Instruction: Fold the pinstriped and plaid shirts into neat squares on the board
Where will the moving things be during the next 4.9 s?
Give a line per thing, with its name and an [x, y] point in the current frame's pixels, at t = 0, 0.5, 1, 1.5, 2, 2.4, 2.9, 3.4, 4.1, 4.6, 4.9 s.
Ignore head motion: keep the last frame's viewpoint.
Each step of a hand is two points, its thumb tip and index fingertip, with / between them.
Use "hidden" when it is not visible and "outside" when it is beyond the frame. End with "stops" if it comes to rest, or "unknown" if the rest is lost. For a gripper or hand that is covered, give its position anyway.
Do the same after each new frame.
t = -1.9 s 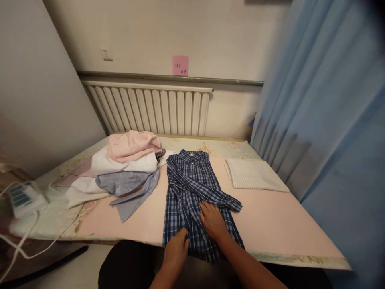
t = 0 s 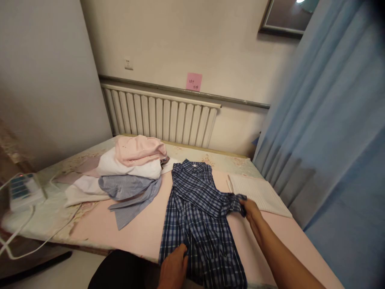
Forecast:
left hand: [182, 258]/[187, 254] [183, 258]/[188, 258] [196, 272]/[200, 268] [163, 263]/[160, 259] [173, 268]/[173, 268] outside outside outside unknown
right hand: [236, 199]/[238, 198] [228, 129]/[227, 128] [238, 147]/[237, 148] [236, 165]/[235, 164] [233, 199]/[229, 193] [206, 234]/[201, 224] [207, 238]/[201, 228] stops

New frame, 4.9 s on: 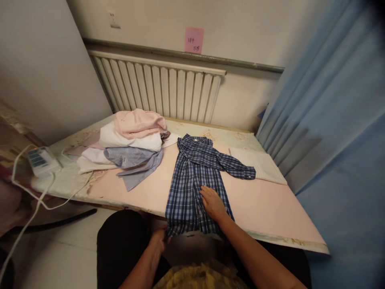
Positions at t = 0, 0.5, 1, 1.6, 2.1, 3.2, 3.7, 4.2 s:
blue plaid shirt: [197, 185] [197, 183] [197, 183] [197, 183] [196, 182] [193, 165] stops
left hand: [167, 218]/[168, 220] [175, 228]/[176, 219] [173, 230]/[170, 221] [186, 206]/[190, 195] [192, 193]/[191, 183] [188, 184]/[186, 174] stops
right hand: [205, 198]/[199, 192] [205, 198]/[199, 191] [205, 198]/[199, 192] [205, 198]/[199, 192] [206, 198]/[198, 191] [176, 137]/[177, 138] [178, 136]/[180, 135] [177, 136]/[178, 137]

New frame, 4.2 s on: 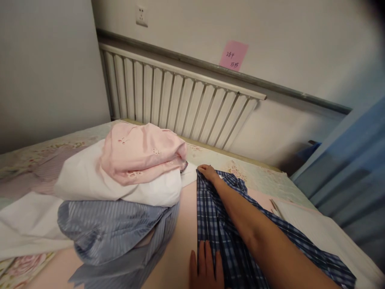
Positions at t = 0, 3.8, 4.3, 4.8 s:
blue plaid shirt: [230, 237] [245, 268] [243, 263] [240, 256]
left hand: [231, 281]/[219, 252] [218, 271]/[221, 252] [214, 268]/[215, 246] [218, 275]/[223, 264]
right hand: [199, 168]/[198, 169] outside outside [227, 279]/[218, 251]

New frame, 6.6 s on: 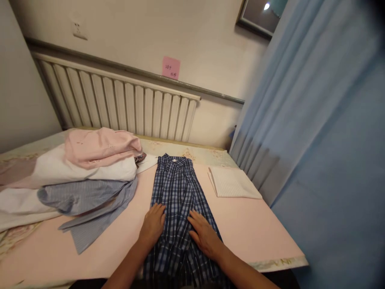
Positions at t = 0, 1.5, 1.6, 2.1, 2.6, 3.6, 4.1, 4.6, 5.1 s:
left hand: [164, 214]/[166, 206] [178, 233]/[182, 220] [178, 233]/[182, 220] [178, 234]/[182, 220] [179, 234]/[182, 220] [180, 235]/[183, 220] [180, 236]/[183, 221] [169, 211]/[163, 203] [167, 198]/[160, 190]
right hand: [192, 232]/[187, 217] [216, 225]/[212, 213] [215, 227]/[211, 214] [211, 232]/[205, 221] [190, 246]/[188, 226] [199, 216]/[199, 204] [206, 227]/[203, 214] stops

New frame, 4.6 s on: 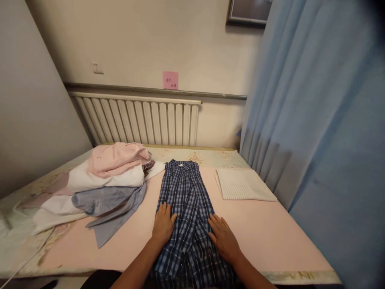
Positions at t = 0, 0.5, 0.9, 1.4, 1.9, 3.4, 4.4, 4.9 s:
left hand: [174, 214]/[169, 205] [172, 202]/[167, 194] [172, 203]/[167, 194] [168, 221]/[165, 210] [164, 238]/[162, 224] [156, 257]/[159, 241] [176, 277]/[178, 264] [174, 271]/[178, 270]

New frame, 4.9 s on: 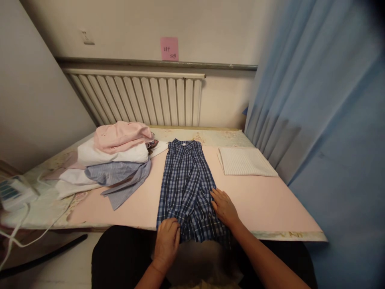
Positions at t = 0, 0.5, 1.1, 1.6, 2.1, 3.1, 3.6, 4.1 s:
left hand: [177, 228]/[181, 227] [184, 226]/[184, 223] [179, 217]/[180, 221] [177, 214]/[177, 220] [177, 215]/[178, 220] [178, 221]/[181, 223] stops

